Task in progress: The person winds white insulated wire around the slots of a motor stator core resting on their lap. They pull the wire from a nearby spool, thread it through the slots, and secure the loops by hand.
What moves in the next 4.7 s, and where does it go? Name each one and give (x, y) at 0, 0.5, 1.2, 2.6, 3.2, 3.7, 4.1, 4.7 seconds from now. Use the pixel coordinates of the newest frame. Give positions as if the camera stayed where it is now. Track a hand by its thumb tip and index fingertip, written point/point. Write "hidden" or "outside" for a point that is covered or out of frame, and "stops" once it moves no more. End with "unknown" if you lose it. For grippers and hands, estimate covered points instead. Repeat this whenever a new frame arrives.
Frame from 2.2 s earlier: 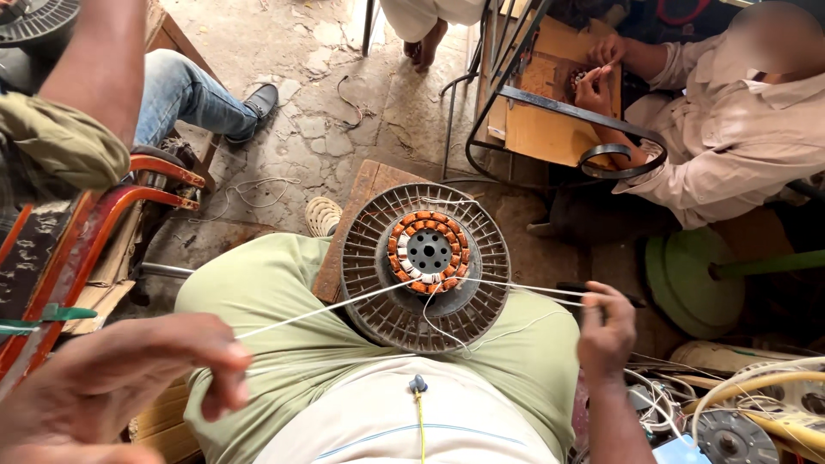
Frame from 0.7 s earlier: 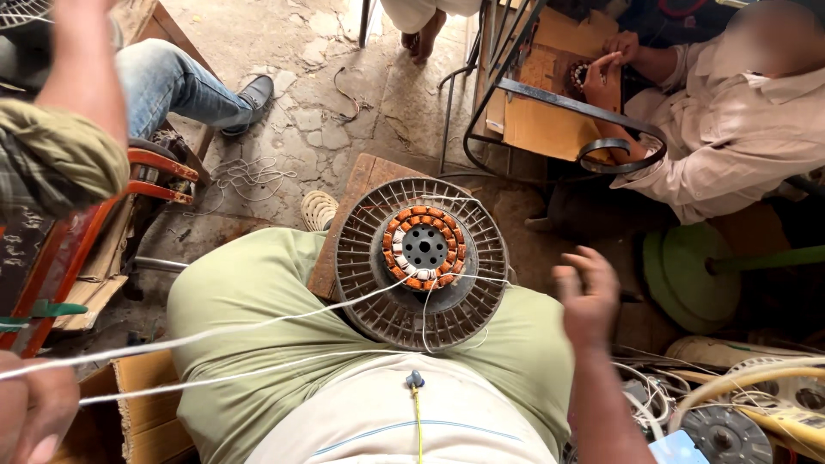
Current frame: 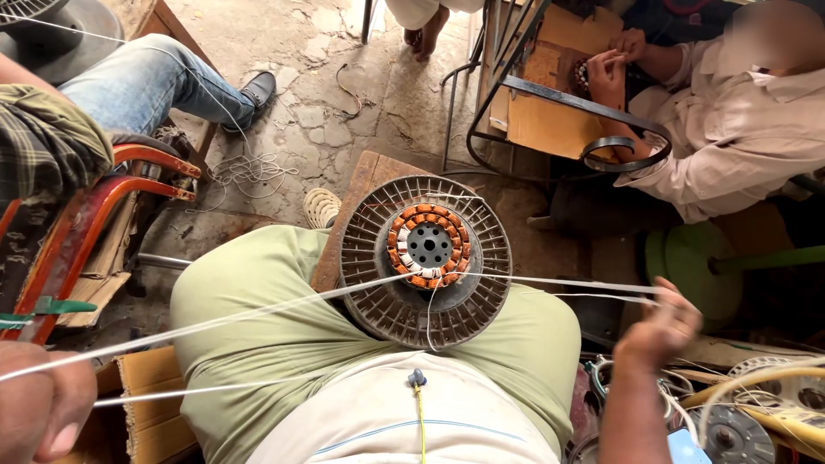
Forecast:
white insulated wire: (309, 298) (298, 316) (324, 298) (438, 175) (453, 228) (449, 232) (454, 238) (452, 215)
left hand: outside/(92, 339) outside/(96, 337) outside/(109, 332) (404, 87)/(379, 10) (439, 309)/(449, 275) (440, 297)/(442, 283) (437, 297)/(437, 279) (437, 303)/(441, 281)
right hand: (669, 289)/(677, 292) (487, 296)/(494, 273) (683, 286)/(704, 278) (444, 270)/(445, 267) (456, 262)/(455, 258) (461, 261)/(459, 261) (444, 287)/(450, 282) (435, 249)/(439, 242)

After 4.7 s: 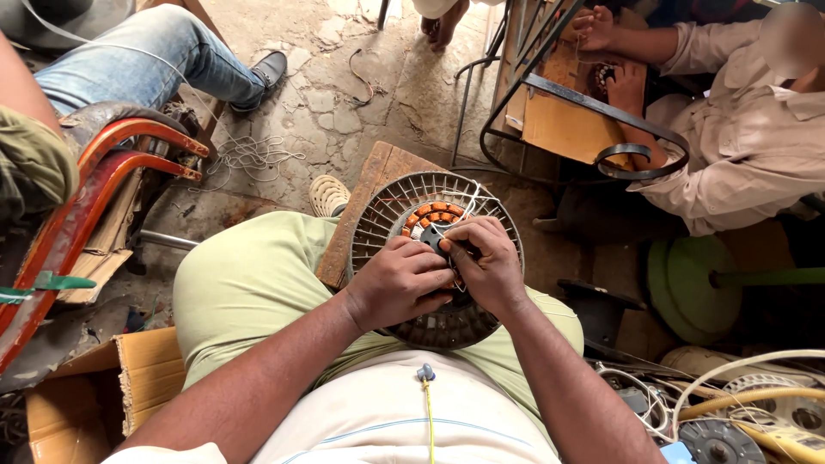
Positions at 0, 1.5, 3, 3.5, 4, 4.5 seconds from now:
white insulated wire: (465, 213) (506, 279) (492, 277) (486, 281) (470, 282) (469, 284)
left hand: (445, 300)/(451, 278) (441, 298)/(455, 271) (443, 300)/(455, 273) (441, 303)/(461, 262) (443, 302)/(453, 268) (445, 302)/(453, 270)
right hand: (445, 245)/(449, 239) (669, 275)/(688, 271) (534, 287)/(535, 287) (491, 296)/(509, 273) (468, 296)/(479, 283) (471, 296)/(478, 287)

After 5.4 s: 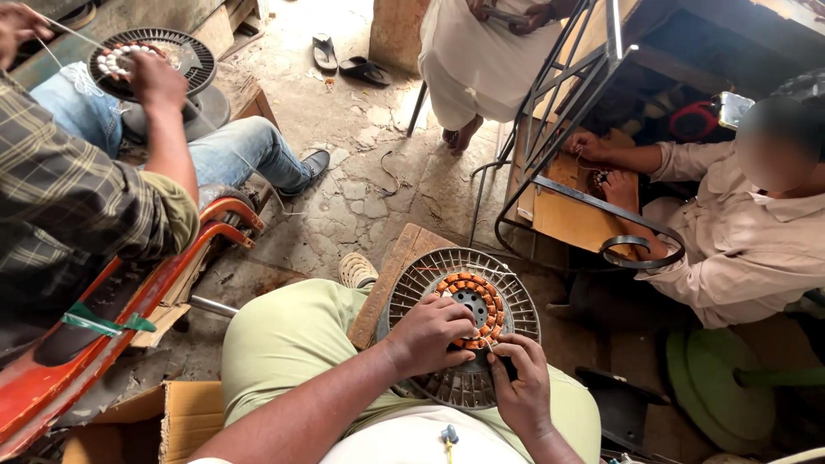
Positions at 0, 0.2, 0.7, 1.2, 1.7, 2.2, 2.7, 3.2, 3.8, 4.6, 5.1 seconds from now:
right hand: (491, 358)/(495, 351) (491, 357)/(495, 350) (493, 357)/(497, 348) (492, 358)/(496, 353) (492, 358)/(496, 352) (493, 355)/(497, 350) (495, 356)/(501, 351) (489, 378)/(492, 373) (492, 374)/(486, 362) (504, 372)/(497, 372) (493, 372)/(481, 370)

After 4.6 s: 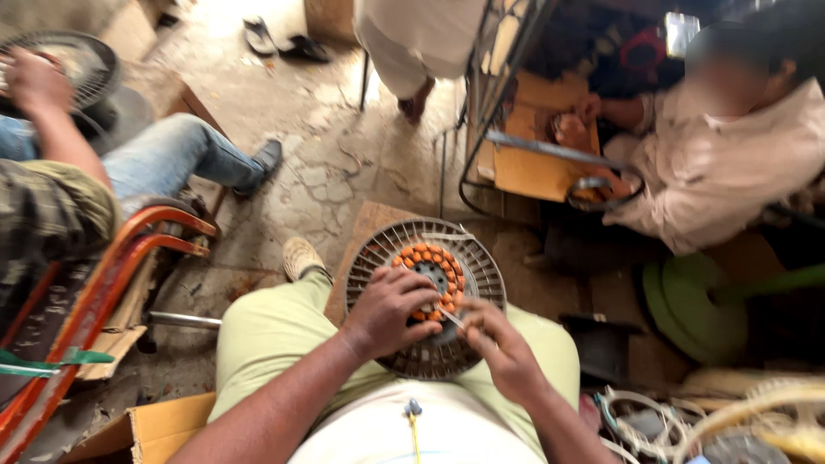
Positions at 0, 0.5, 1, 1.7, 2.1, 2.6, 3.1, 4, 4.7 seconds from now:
right hand: (469, 334)/(461, 335) (460, 336)/(447, 336) (460, 336)/(446, 333) (460, 334)/(447, 334) (456, 338)/(441, 338) (461, 335)/(448, 335) (459, 337)/(444, 336) (466, 336)/(451, 333) (467, 337)/(452, 333)

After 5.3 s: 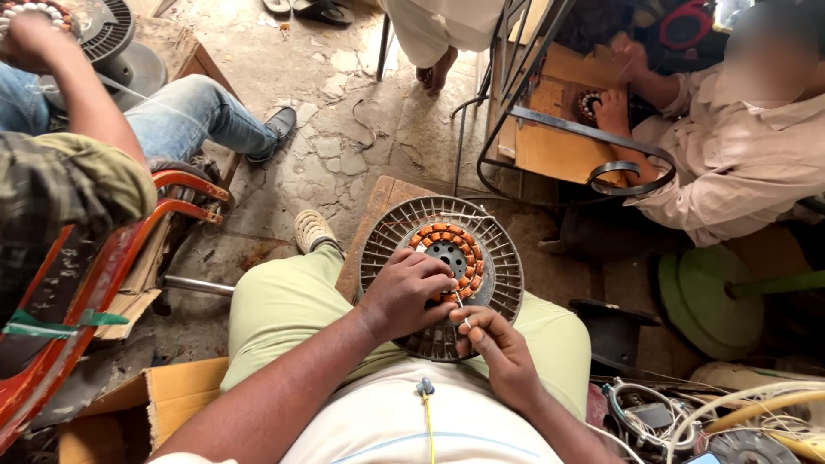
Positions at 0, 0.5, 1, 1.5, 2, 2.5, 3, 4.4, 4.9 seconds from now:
white insulated wire: (460, 304) (466, 302) (437, 324) (436, 325) (437, 323) (440, 328) (453, 336) (459, 331) (425, 331)
left hand: (454, 308)/(452, 285) (456, 304)/(448, 282) (445, 291)/(444, 287) (445, 290)/(445, 284) (446, 292)/(446, 286) (447, 306)/(453, 301) (388, 350)/(386, 343) (445, 311)/(442, 308) (457, 266)/(456, 258)
right hand: (477, 332)/(465, 331) (483, 327)/(470, 322) (476, 279)/(481, 257) (407, 217)/(409, 203) (407, 220)/(416, 216) (478, 222)/(477, 221) (509, 294)/(515, 286) (478, 303)/(489, 296) (486, 258)/(487, 252)

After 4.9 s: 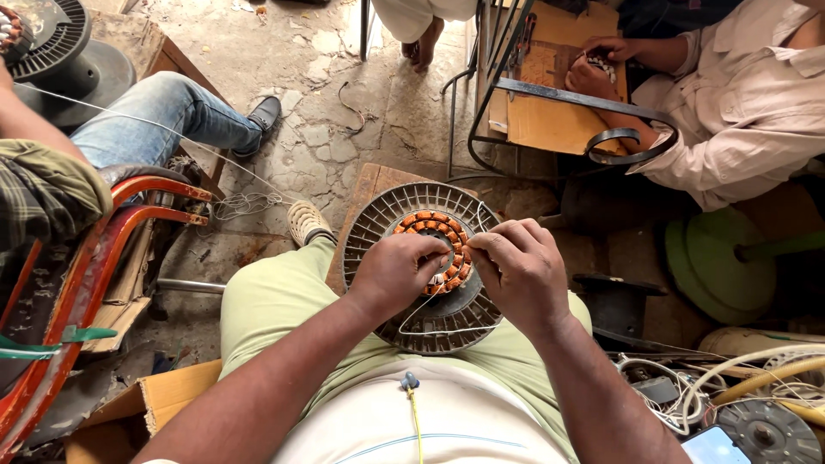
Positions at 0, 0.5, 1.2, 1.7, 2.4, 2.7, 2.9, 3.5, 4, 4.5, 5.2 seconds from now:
right hand: (473, 250)/(474, 244) (466, 254)/(470, 245) (459, 244)/(457, 233) (448, 238)/(449, 226) (447, 234)/(450, 222) (446, 234)/(449, 222) (446, 232)/(447, 219) (450, 232)/(453, 208) (454, 245)/(462, 200) (464, 270)/(486, 241) (450, 295)/(447, 281)

